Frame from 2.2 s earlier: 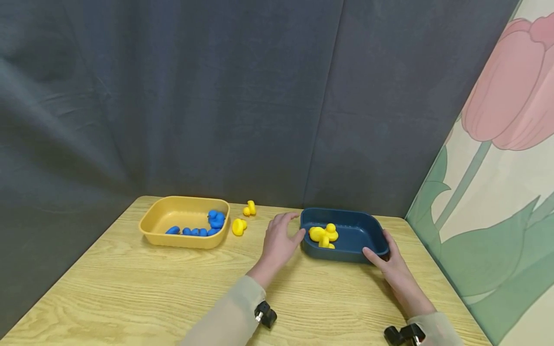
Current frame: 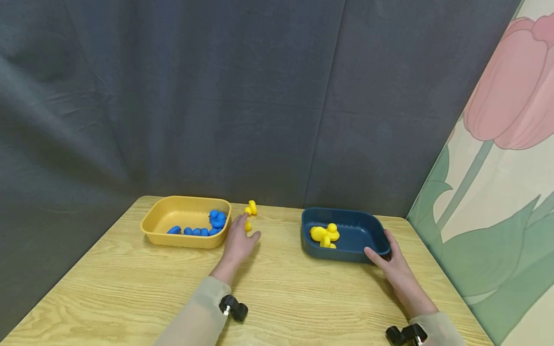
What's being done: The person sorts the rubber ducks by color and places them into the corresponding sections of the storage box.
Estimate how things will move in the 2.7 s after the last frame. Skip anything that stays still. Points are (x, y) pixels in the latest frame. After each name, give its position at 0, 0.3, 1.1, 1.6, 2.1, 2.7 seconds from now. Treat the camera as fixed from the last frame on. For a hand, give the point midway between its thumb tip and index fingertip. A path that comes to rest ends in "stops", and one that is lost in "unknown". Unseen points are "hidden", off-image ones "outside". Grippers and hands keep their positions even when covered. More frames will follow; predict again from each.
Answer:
yellow rubber duck: (248, 226) (254, 231) (259, 236) (265, 229) (279, 224) (306, 226)
left hand: (260, 223) (265, 226) (271, 236) (276, 228) (291, 223) (317, 224)

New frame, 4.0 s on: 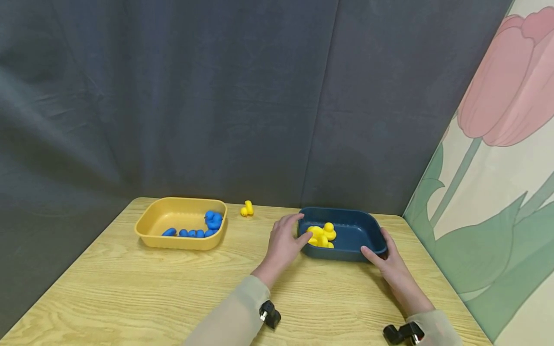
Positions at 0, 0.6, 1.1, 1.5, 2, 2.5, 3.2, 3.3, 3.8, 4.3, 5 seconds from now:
yellow rubber duck: (248, 209) (248, 209) (248, 208) (249, 208) (250, 208) (251, 209) (259, 213) (260, 215) (260, 218) (264, 218) (285, 213)

